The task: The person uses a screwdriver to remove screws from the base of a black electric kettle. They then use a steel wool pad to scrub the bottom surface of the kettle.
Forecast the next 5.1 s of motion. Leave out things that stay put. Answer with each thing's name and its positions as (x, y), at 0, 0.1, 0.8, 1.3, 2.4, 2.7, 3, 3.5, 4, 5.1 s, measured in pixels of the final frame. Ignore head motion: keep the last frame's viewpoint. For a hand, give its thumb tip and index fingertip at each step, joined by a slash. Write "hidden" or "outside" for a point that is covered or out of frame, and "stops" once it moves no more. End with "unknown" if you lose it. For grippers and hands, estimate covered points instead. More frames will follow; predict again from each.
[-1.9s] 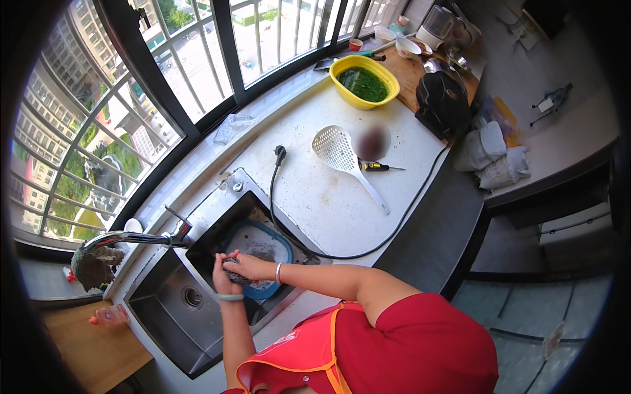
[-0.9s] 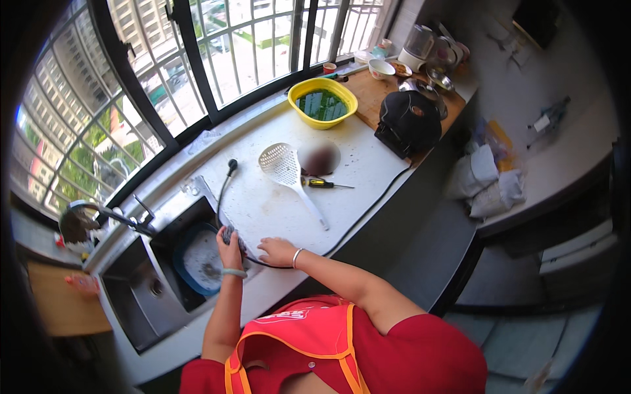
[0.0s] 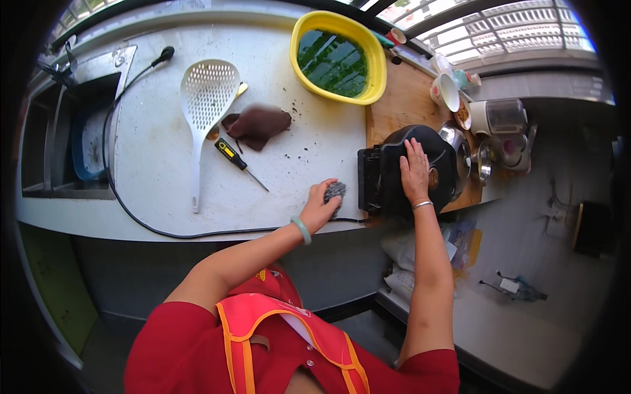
steel wool pad: (334, 194) (356, 190) (377, 163) (379, 163) (379, 198) (382, 168) (366, 202) (363, 203) (360, 204) (380, 149)
left hand: (339, 201)/(334, 182) (357, 196)/(352, 175) (374, 171)/(374, 157) (375, 171)/(374, 158) (373, 203)/(376, 192) (382, 172)/(380, 162) (366, 203)/(367, 194) (351, 205)/(357, 196) (354, 205)/(357, 198) (375, 148)/(377, 137)

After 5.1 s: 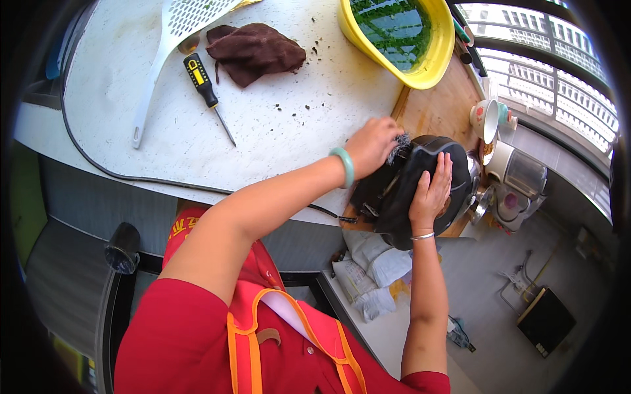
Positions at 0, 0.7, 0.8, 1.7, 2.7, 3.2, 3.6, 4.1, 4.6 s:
steel wool pad: (397, 147) (333, 113) (333, 113) (333, 113) (337, 117) (340, 119) (350, 142) (361, 168) (367, 172)
left hand: (394, 143)/(402, 132) (351, 150)/(356, 145) (344, 148)/(349, 142) (378, 146)/(392, 149) (336, 100)/(339, 94) (360, 111)/(365, 110) (325, 121)/(327, 119) (381, 147)/(379, 143) (393, 148)/(391, 144)

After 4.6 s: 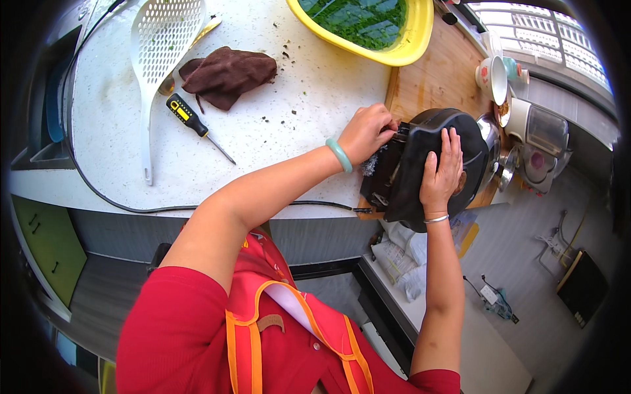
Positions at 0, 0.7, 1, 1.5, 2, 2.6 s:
steel wool pad: (371, 162) (365, 163) (365, 158) (355, 149) (356, 149) (358, 144)
left hand: (392, 132)/(390, 127) (377, 140)/(388, 135) (377, 135)/(385, 131) (363, 136)/(382, 128) (370, 137)/(382, 131) (369, 131)/(385, 131)

